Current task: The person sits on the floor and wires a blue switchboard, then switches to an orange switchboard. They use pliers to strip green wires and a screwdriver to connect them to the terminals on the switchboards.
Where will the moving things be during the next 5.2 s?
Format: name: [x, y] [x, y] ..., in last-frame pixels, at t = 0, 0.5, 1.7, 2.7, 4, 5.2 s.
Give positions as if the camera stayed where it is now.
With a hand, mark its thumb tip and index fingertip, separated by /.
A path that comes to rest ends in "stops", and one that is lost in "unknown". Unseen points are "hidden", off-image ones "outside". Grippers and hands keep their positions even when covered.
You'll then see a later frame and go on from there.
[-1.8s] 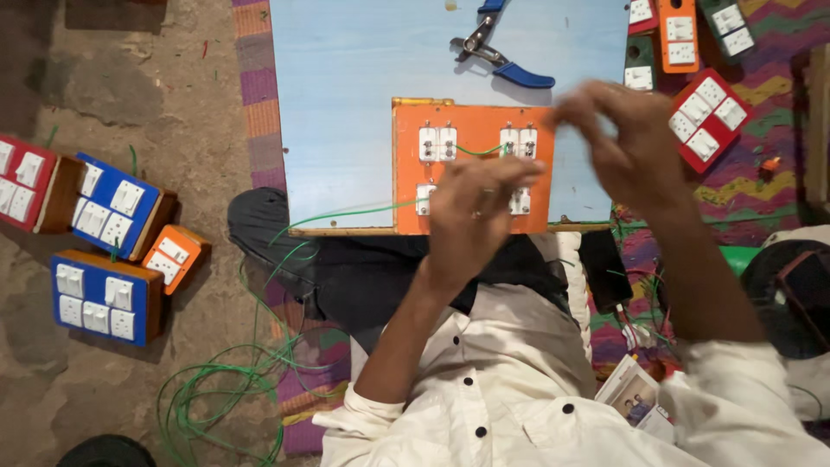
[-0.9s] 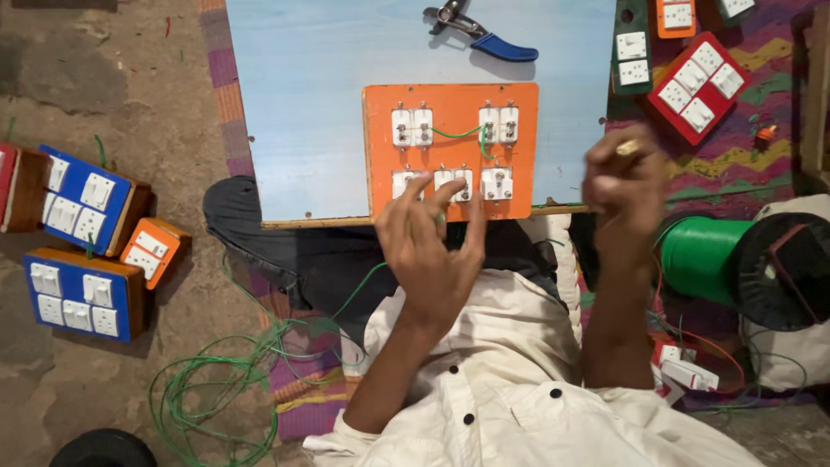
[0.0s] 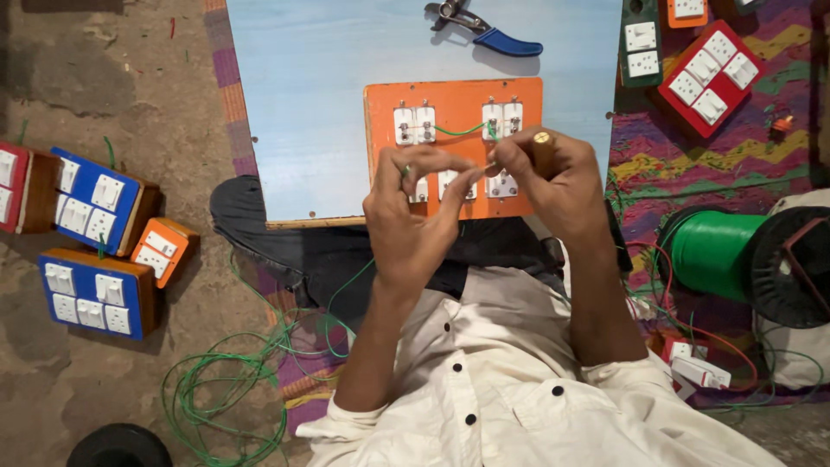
amber-handled screwdriver: [542, 145] [536, 179] [506, 170] hidden [480, 186] [491, 183]
long coiled green wire: [249, 370] [251, 361] [244, 361] [243, 364] [263, 335] [270, 327]
left hand: [477, 167]/[442, 155] [484, 185]/[466, 173] [452, 186]/[452, 171] [462, 193]/[451, 179] [461, 187]/[447, 168] [481, 178]/[468, 170]
right hand: [500, 147]/[493, 150] [501, 166]/[508, 136] [499, 181]/[492, 162] [510, 159]/[494, 125] [475, 189]/[484, 174] [513, 199]/[513, 176]

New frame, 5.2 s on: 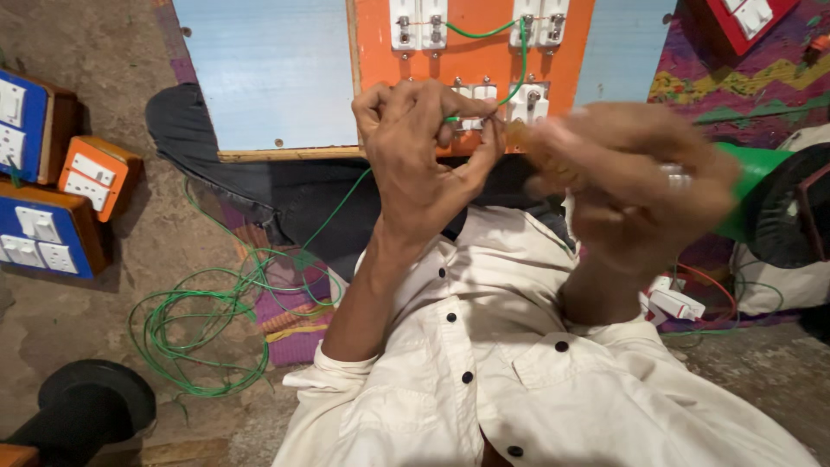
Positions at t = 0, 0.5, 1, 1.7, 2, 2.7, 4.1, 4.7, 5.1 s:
amber-handled screwdriver: [534, 137] [548, 127] [538, 152] [600, 137] [570, 147] [573, 155] [582, 154] [566, 163] [668, 68]
long coiled green wire: [227, 306] [228, 308] [231, 304] [227, 298] [229, 300] [225, 299] [273, 294] [263, 296] [261, 311]
left hand: [495, 118]/[480, 108] [492, 121]/[477, 102] [495, 126]/[476, 105] [521, 129]/[496, 126] [517, 137]/[500, 124] [482, 165]/[500, 128] [480, 159]/[515, 113] [479, 155]/[509, 114] [519, 138]/[518, 129]
right hand: [545, 154]/[554, 123] [544, 137]/[562, 106] [518, 155]/[542, 120] [627, 163]/[672, 129] [539, 182]/[575, 141] [589, 209]/[597, 180] [550, 157]/[579, 133] [544, 166]/[571, 146] [682, 75]/[737, 57]

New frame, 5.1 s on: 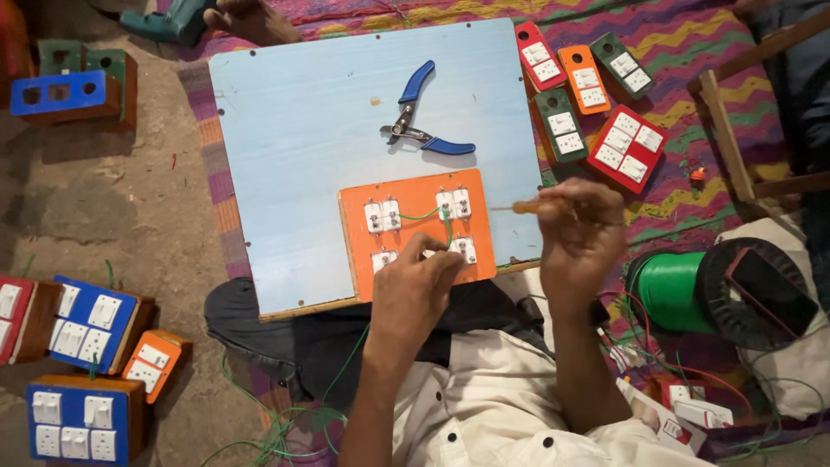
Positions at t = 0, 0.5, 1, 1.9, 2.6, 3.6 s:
long coiled green wire: [288, 425] [291, 422] [359, 370] [363, 364] [357, 369] [355, 375]
right hand: [542, 208]/[565, 193] [501, 191]/[494, 174] stops

